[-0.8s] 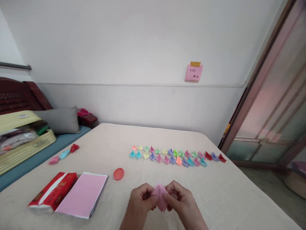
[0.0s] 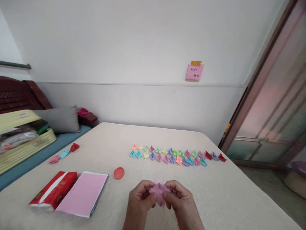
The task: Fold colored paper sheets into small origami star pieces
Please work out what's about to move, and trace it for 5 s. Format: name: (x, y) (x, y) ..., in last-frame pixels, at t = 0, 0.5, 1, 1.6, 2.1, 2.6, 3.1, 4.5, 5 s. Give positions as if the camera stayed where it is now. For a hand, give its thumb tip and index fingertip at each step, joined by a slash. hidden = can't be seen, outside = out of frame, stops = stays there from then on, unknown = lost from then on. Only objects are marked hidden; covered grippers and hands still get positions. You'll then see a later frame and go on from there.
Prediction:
pink folded origami paper: (160, 192) (159, 191) (157, 186) (159, 189) (156, 188) (157, 189) (159, 189) (156, 189) (163, 191)
left hand: (157, 193)/(157, 189) (154, 192)/(156, 195) (156, 191)/(151, 193) (160, 192)/(154, 196) (160, 190)/(152, 184) (152, 185)/(148, 181) (157, 188)/(151, 181) (155, 190)/(153, 186) (154, 185)/(157, 188)
right hand: (162, 191)/(164, 191) (164, 193)/(166, 196) (162, 192)/(163, 184) (162, 186)/(162, 197) (157, 189)/(158, 196) (158, 190)/(159, 197) (159, 191)/(161, 201) (163, 194)/(161, 176) (165, 195)/(167, 198)

